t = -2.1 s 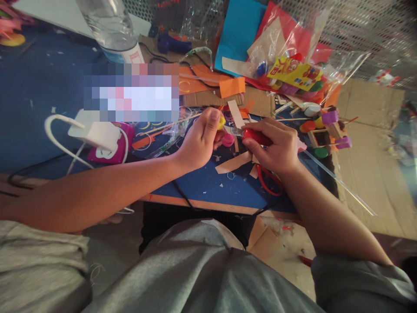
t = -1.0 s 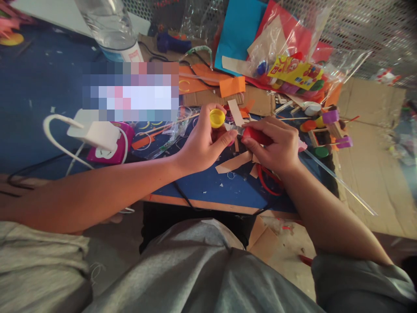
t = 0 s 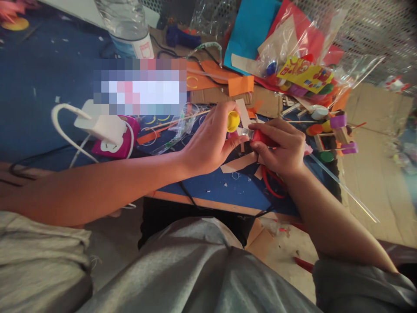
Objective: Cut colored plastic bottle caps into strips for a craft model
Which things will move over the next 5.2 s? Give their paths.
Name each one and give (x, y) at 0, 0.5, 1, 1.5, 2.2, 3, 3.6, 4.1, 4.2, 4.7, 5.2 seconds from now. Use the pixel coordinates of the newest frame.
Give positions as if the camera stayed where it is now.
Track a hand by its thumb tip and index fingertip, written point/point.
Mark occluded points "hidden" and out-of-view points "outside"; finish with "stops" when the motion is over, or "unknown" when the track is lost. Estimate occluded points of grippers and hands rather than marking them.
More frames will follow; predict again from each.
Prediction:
yellow plastic bottle cap: (233, 122) (234, 121) (233, 121) (231, 117) (237, 126) (239, 118) (238, 119) (240, 116) (239, 116) stops
red and black utility knife: (260, 136) (258, 137) (259, 137) (262, 131) (258, 135) (268, 135) (281, 129) (266, 131) (264, 130) (260, 133) (260, 131)
left hand: (249, 141)/(241, 116) (248, 141)/(241, 117) (248, 142)/(243, 115) (240, 132)/(241, 111) (242, 138)/(244, 130) (247, 129)/(247, 110) (245, 121)/(238, 121) (247, 121)/(240, 122) (247, 121)/(241, 121) (248, 127)/(239, 114) (246, 122)/(245, 110)
right hand: (249, 146)/(246, 128) (249, 147)/(245, 129) (245, 145)/(246, 128) (253, 140)/(249, 128) (249, 131)/(249, 126) (257, 139)/(256, 137) (295, 126)/(261, 109) (254, 145)/(255, 123) (251, 149)/(255, 122) (245, 147)/(247, 118) (248, 140)/(249, 116)

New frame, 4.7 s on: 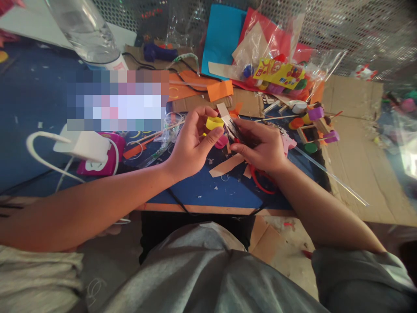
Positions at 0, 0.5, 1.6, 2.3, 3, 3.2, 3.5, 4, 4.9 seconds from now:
left hand: (225, 132)/(217, 120) (221, 128)/(222, 115) (227, 130)/(229, 111) (222, 122)/(225, 108) (220, 120)/(223, 108) (221, 121)/(223, 110) (223, 125)/(224, 111) (219, 120)/(221, 105) (222, 126)/(215, 106)

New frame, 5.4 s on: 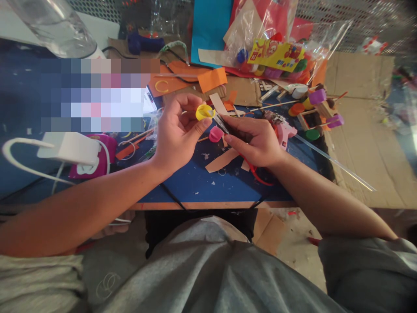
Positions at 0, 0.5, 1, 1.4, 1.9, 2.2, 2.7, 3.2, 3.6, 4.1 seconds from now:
left hand: (212, 122)/(199, 104) (207, 115)/(197, 99) (211, 119)/(200, 102) (207, 114)/(204, 103) (208, 115)/(203, 102) (207, 115)/(202, 106) (210, 119)/(202, 109) (206, 117)/(200, 108) (210, 119)/(199, 110) (210, 119)/(199, 107)

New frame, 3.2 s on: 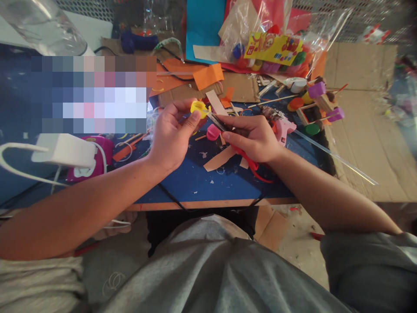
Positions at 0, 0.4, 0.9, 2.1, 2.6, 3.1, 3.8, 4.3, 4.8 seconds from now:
left hand: (201, 116)/(195, 107) (206, 118)/(194, 108) (206, 118)/(195, 105) (204, 116)/(193, 106) (207, 115)/(192, 108) (206, 116)/(192, 109) (204, 112)/(194, 103) (204, 113)/(193, 105) (203, 107)/(194, 104)

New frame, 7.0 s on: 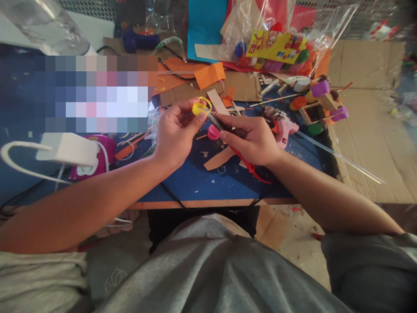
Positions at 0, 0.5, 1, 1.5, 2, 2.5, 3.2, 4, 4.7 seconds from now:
left hand: (210, 113)/(198, 104) (203, 104)/(198, 104) (202, 102)/(196, 104) (205, 110)/(198, 103) (202, 108)/(191, 99) (206, 112)/(195, 103) (208, 109)/(195, 103) (204, 105)/(197, 105) (208, 111)/(198, 101)

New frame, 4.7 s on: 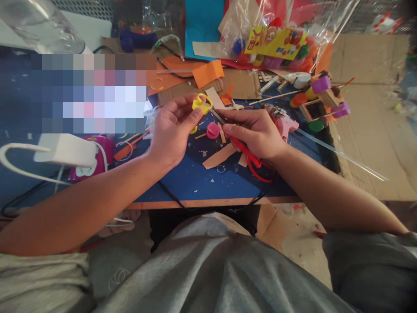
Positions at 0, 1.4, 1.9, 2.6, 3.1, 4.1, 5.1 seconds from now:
left hand: (205, 110)/(196, 100) (205, 108)/(193, 102) (208, 109)/(194, 102) (204, 107)/(190, 103) (210, 109)/(192, 107) (205, 105)/(208, 106) (204, 112)/(193, 103)

